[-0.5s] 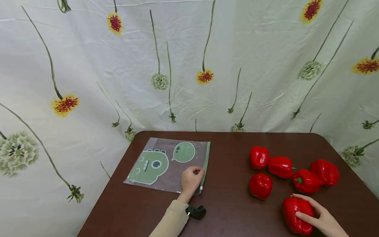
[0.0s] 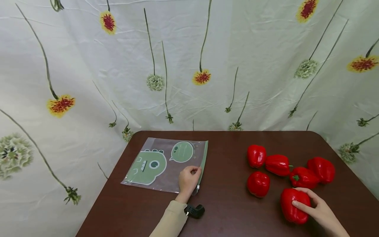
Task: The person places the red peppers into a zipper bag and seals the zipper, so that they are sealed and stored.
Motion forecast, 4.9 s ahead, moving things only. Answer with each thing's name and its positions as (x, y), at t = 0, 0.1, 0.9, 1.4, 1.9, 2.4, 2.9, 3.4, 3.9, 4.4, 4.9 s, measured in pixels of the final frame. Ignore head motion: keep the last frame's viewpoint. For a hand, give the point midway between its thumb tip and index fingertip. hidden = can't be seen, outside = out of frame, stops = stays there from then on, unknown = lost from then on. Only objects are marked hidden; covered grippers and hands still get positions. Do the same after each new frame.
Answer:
red bell pepper: (295, 206) (292, 201) (270, 173) (255, 166) (235, 164) (218, 162) (211, 160) (213, 160) (212, 160) (209, 159) (202, 161)
left hand: (193, 168) (192, 168) (192, 168) (192, 167) (193, 166) (195, 168) (195, 169) (195, 166) (195, 163) (191, 161) (190, 161)
right hand: (284, 193) (282, 189) (263, 163) (247, 157) (229, 156) (211, 154) (206, 152) stops

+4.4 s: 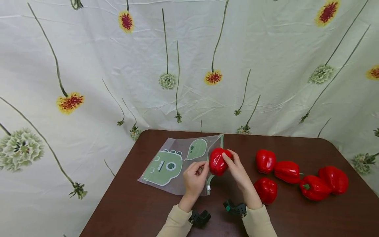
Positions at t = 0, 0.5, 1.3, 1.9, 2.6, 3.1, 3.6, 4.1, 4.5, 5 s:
red bell pepper: (220, 161) (213, 162) (196, 163) stops
red bell pepper: (265, 190) (265, 190) (265, 190) (265, 190) (265, 190) (266, 189) (256, 182) (239, 170) (227, 164) (219, 163)
right hand: (218, 153) (217, 153) (226, 156) (246, 163) (260, 180) (260, 184) (251, 176) (235, 166) (223, 160) (214, 159)

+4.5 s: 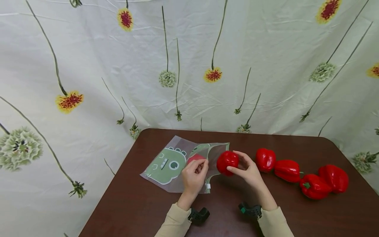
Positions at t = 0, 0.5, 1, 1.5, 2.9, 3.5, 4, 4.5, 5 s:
red bell pepper: (227, 163) (219, 162) (214, 161) (209, 163) (205, 170) stops
right hand: (224, 159) (214, 158) (207, 158) (203, 157) (245, 150) (261, 152) (265, 154) (262, 157) (255, 156)

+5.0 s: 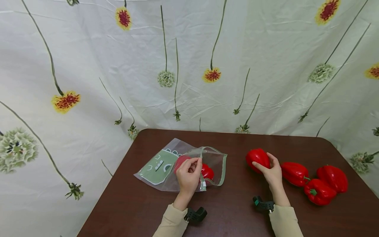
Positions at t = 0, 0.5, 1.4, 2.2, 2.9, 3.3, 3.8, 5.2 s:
red bell pepper: (258, 160) (245, 161) (229, 166) (216, 166) (211, 162) (208, 161) (206, 161) (195, 159)
right hand: (254, 156) (240, 157) (224, 165) (213, 165) (211, 163) (209, 164) (207, 165) (222, 159)

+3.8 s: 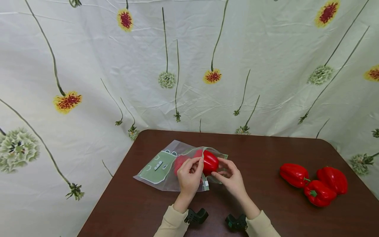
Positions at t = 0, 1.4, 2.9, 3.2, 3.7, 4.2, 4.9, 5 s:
red bell pepper: (207, 162) (196, 160) stops
red bell pepper: (294, 175) (294, 175) (294, 175) (294, 175) (290, 173) (283, 173) (266, 168) (263, 168)
right hand: (208, 165) (223, 160) (285, 159) (290, 160) (285, 162) (278, 165) (262, 160) (259, 159)

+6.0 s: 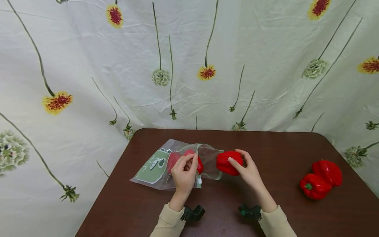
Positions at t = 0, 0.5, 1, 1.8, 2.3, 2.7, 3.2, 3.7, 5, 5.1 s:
red bell pepper: (229, 163) (218, 160) (212, 161) (209, 164) (206, 162) (205, 160) (204, 155) stops
right hand: (226, 154) (216, 153) (209, 155) (205, 160) (203, 162) (203, 161) (200, 163) (216, 161) (298, 170) (302, 171)

